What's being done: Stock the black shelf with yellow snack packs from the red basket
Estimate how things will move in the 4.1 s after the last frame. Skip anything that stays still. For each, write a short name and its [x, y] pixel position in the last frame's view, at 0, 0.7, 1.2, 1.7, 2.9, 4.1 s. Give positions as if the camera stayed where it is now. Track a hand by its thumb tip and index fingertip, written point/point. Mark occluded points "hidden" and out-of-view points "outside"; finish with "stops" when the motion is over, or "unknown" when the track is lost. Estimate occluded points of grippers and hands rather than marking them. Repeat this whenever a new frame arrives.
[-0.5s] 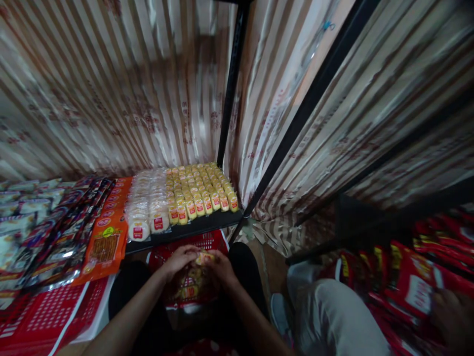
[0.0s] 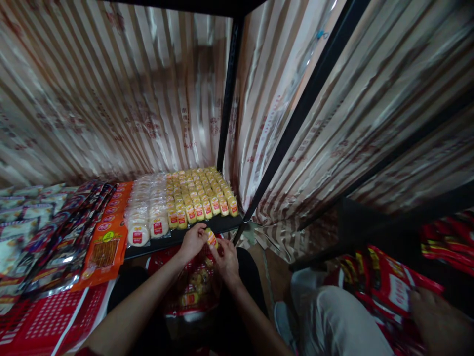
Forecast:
yellow snack pack: [211, 238] [219, 211] [218, 207] stops
left hand: [205, 234]/[207, 227] [217, 213]/[219, 207] [213, 212]/[215, 203] [216, 223]/[220, 217] [215, 224]/[221, 215] [216, 227]/[223, 220]
right hand: [212, 246]/[214, 240] [221, 223]/[223, 217] [221, 221]/[219, 219] [226, 223]/[223, 215] [226, 220]/[221, 208] [234, 216]/[238, 205]

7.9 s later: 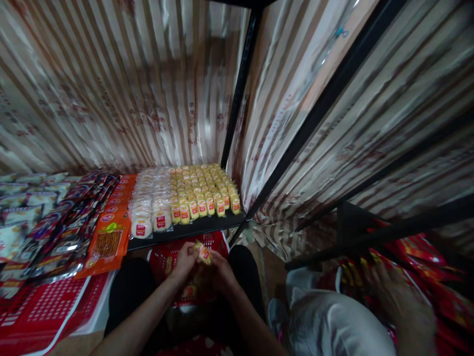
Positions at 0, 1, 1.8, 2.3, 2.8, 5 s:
yellow snack pack: [204, 254] [230, 207] stops
left hand: [199, 249]/[197, 247] [230, 210]/[232, 204] [227, 206]/[229, 199] [226, 204]/[229, 201] [229, 216]/[234, 210] unknown
right hand: [209, 256]/[206, 252] [234, 229]/[232, 216] [229, 227]/[228, 213] [230, 226]/[228, 213] [226, 224]/[227, 212] unknown

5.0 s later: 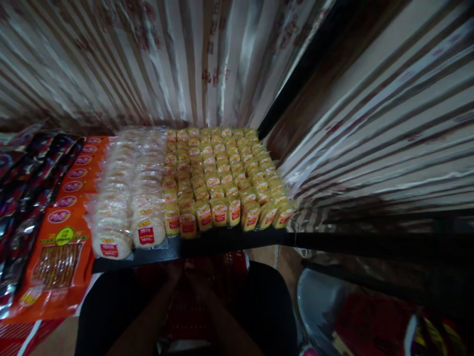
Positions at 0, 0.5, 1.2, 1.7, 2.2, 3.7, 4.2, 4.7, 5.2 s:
yellow snack pack: hidden [194, 261] [199, 307] [212, 333] [240, 281] [247, 238] [245, 230] [258, 244] [256, 244]

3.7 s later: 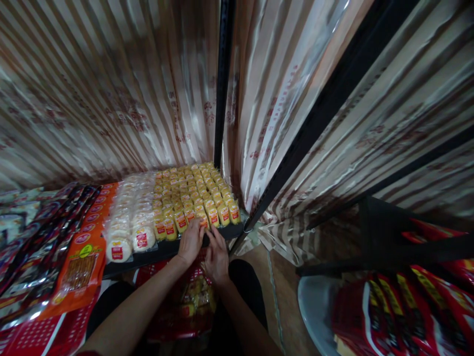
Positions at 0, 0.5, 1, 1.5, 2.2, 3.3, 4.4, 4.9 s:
left hand: [201, 227]/[204, 222] [202, 227]/[204, 224] [197, 214]/[203, 209] [206, 191]/[212, 193] [205, 192]/[210, 194] [215, 223]/[220, 219] [213, 188]/[214, 192] [218, 188]/[215, 192]
right hand: [212, 248]/[207, 229] [214, 239]/[210, 220] [215, 239]/[213, 220] [215, 238]/[212, 219] [212, 238]/[209, 219] [223, 234]/[221, 216] [222, 230]/[223, 213] [220, 227]/[220, 212]

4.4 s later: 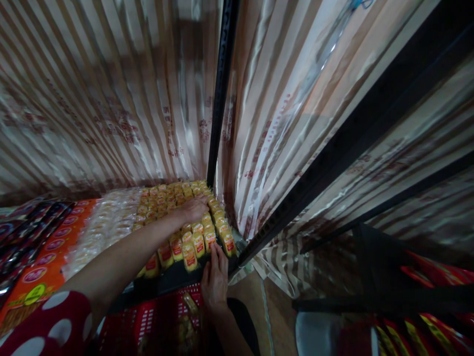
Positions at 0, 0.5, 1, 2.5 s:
right hand: [211, 264]/[213, 244] [210, 261]/[211, 242] [210, 260]/[212, 242] [221, 250]/[230, 235]

